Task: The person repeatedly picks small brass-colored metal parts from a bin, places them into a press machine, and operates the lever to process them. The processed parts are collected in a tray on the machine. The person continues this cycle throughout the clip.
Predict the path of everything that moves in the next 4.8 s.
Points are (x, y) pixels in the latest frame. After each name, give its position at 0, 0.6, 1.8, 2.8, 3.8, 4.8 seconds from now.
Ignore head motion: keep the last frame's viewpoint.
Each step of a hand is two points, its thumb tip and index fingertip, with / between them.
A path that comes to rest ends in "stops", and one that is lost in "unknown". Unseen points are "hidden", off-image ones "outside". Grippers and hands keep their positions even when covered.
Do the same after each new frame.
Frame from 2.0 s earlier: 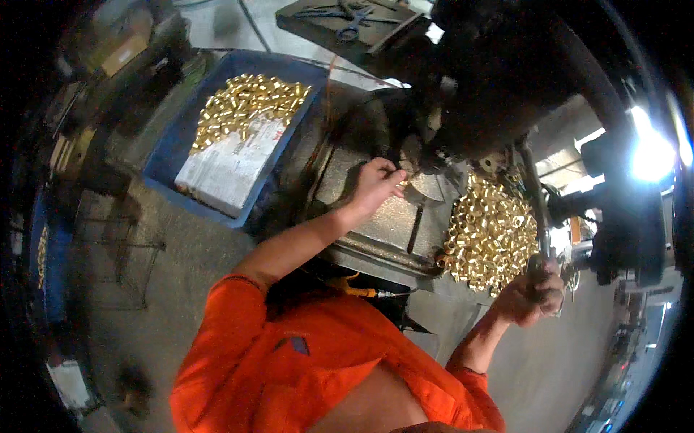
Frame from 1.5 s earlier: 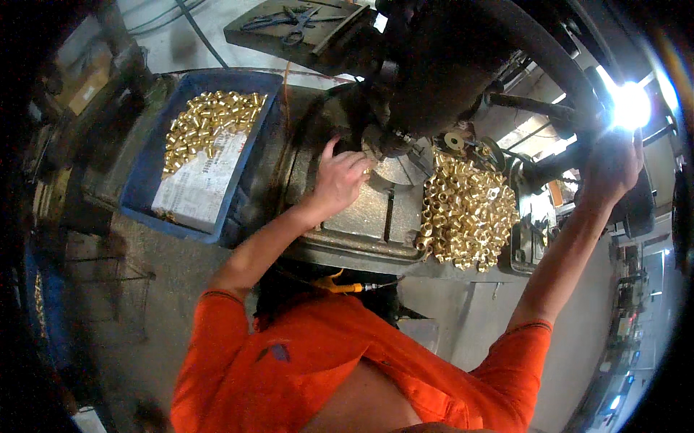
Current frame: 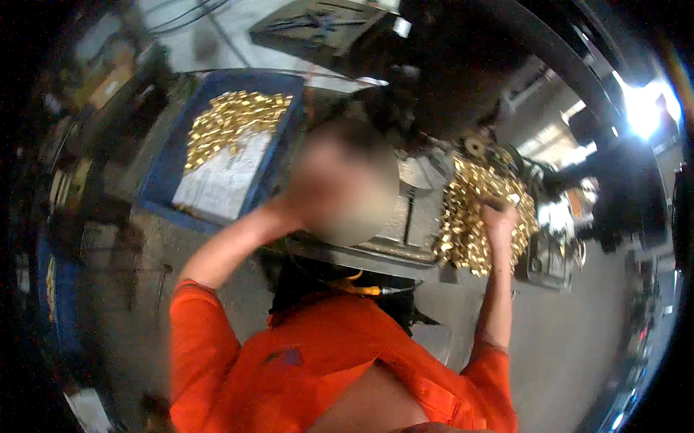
small brass fitting: hidden hidden (204, 172) (389, 221) (382, 176) (390, 176)
left hand: (364, 187)/(371, 167) (192, 214)/(191, 200) (208, 185)/(207, 175) (384, 213)/(393, 213) (381, 166)/(380, 169) (390, 164)/(384, 165)
right hand: (486, 207)/(484, 198) (501, 226)/(500, 210) (493, 258)/(489, 237) (419, 236)/(405, 227) (461, 359)/(476, 322) (587, 54)/(588, 39)

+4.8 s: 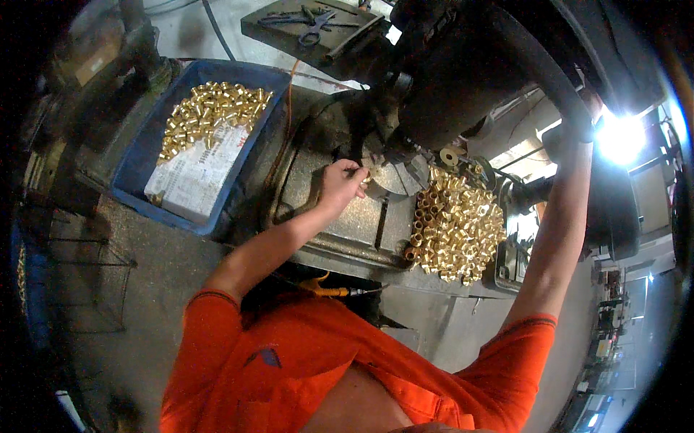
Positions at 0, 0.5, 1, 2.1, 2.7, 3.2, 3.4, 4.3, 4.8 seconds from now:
metal press lever: hidden (506, 179) (526, 165) (514, 104) (514, 104) hidden hidden hidden hidden
small brass fitting: (367, 180) (367, 178) (368, 176) (375, 200) (434, 216) hidden hidden hidden hidden
small brass fitting: hidden hidden hidden hidden hidden hidden hidden (260, 182) (344, 272)
left hand: (367, 169)/(361, 169) (367, 171)/(360, 171) (368, 171)/(361, 168) (372, 203)/(379, 194) (374, 217)/(388, 204) (166, 186)/(166, 173) (163, 199)/(161, 188) (252, 172)/(257, 172) (346, 249)/(349, 265)
right hand: (573, 81)/(577, 67) (541, 277)/(533, 276) (590, 247)/(578, 246) (457, 258)/(478, 229) (432, 239)/(436, 216) (485, 212)/(489, 205) (487, 225)/(492, 214) (412, 267)/(401, 240) (376, 282)/(362, 278)

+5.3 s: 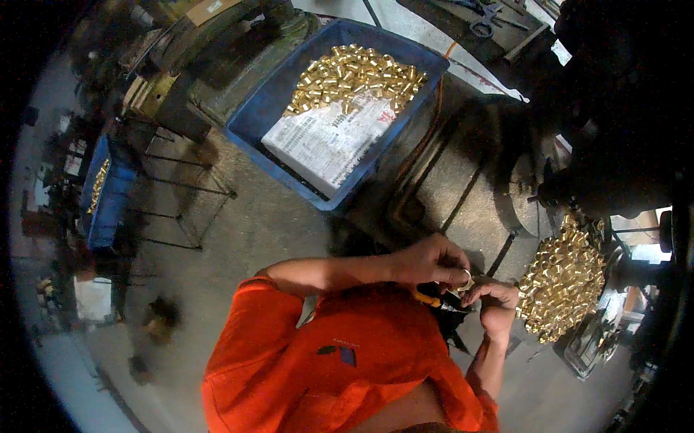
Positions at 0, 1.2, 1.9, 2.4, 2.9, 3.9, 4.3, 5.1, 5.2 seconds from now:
metal press lever: hidden hidden (625, 273) (668, 252) (623, 274) hidden hidden hidden hidden
small brass fitting: (463, 281) (505, 201) (506, 199) (508, 200) (508, 200) hidden hidden hidden hidden
left hand: (465, 280)/(464, 278) (507, 191)/(501, 188) (508, 185)/(502, 186) (504, 206)/(512, 197) (501, 203)/(507, 197) (485, 202)/(505, 193) (287, 125)/(291, 113) (270, 125)/(268, 122) (269, 125)/(267, 122)

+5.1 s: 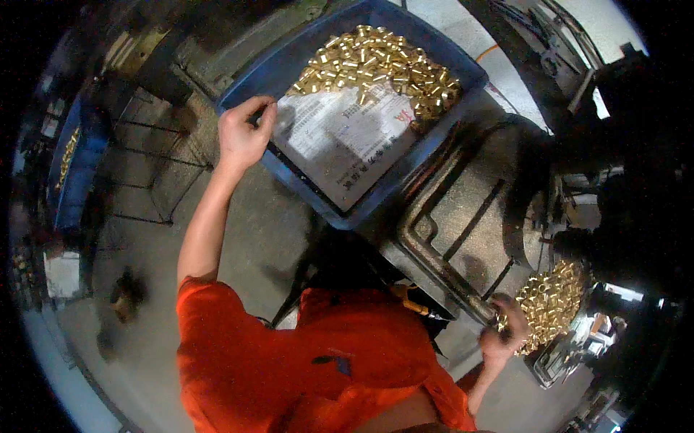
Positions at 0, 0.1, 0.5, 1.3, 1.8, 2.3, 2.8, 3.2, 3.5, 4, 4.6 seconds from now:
metal press lever: hidden hidden hidden hidden hidden hidden hidden (608, 310) (600, 303) (643, 273) (601, 306)
small brass fitting: hidden hidden hidden (356, 102) (492, 235) (509, 224) (517, 227) (511, 228) stops
left hand: (273, 108)/(270, 103) (272, 107)/(269, 104) (318, 103)/(316, 95) (349, 104)/(348, 97) (494, 237)/(485, 235) (506, 234)/(501, 223) (507, 236)/(503, 226) (505, 236)/(505, 228) (504, 236)/(507, 227) (513, 211)/(506, 228) (512, 210)/(508, 226)
right hand: (495, 325)/(500, 298) (471, 322)/(469, 290) outside (472, 361)/(487, 341) (472, 357)/(485, 337) (496, 357)/(510, 338) unknown

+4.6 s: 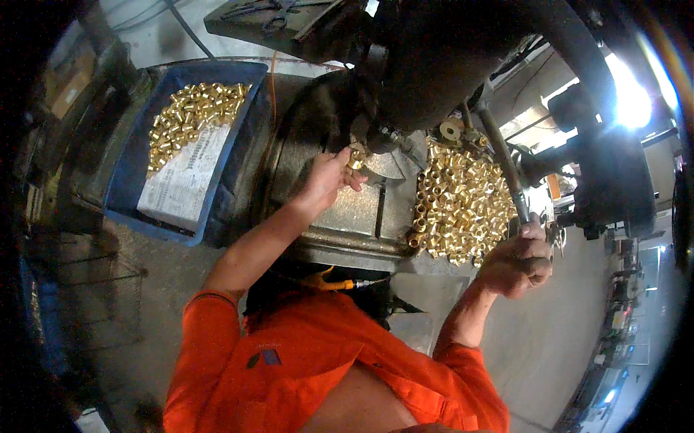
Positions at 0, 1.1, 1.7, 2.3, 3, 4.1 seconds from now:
metal press lever: (503, 159) (476, 51) hidden hidden hidden hidden
small brass fitting: (355, 161) (446, 199) hidden hidden hidden hidden
left hand: (347, 148)/(357, 163) (398, 219)/(397, 222) (542, 385)/(532, 387) (522, 390)/(523, 381) (156, 158)/(155, 145) (276, 201)/(283, 190)
right hand: (531, 272)/(523, 266) (450, 226)/(451, 205) (487, 173)/(491, 166) (503, 173)/(508, 165) (491, 244)/(496, 229) (390, 286)/(376, 258)

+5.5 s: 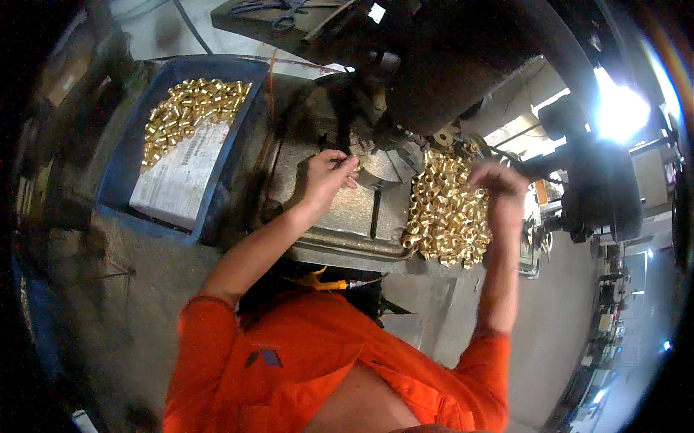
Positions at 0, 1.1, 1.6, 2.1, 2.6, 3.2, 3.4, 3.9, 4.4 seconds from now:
metal press lever: hidden (500, 169) (536, 102) (494, 169) (500, 71) (500, 71) hidden hidden hidden
small brass fitting: (356, 168) (355, 164) (361, 157) (356, 165) (378, 201) (484, 188) hidden hidden hidden
left hand: (355, 159)/(349, 159) (353, 151)/(351, 155) (354, 169)/(358, 158) (354, 171)/(357, 161) (371, 202)/(377, 191) (347, 193)/(359, 179) (243, 158)/(245, 147) (149, 161)/(146, 154) (153, 133)/(150, 124)
right hand: (491, 185)/(478, 172) (520, 271)/(518, 262) (607, 126)/(613, 126) (527, 271)/(516, 264) (401, 253)/(408, 218) (473, 196)/(476, 182) (467, 180)/(474, 175) (483, 233)/(489, 215) (468, 259)/(470, 240)

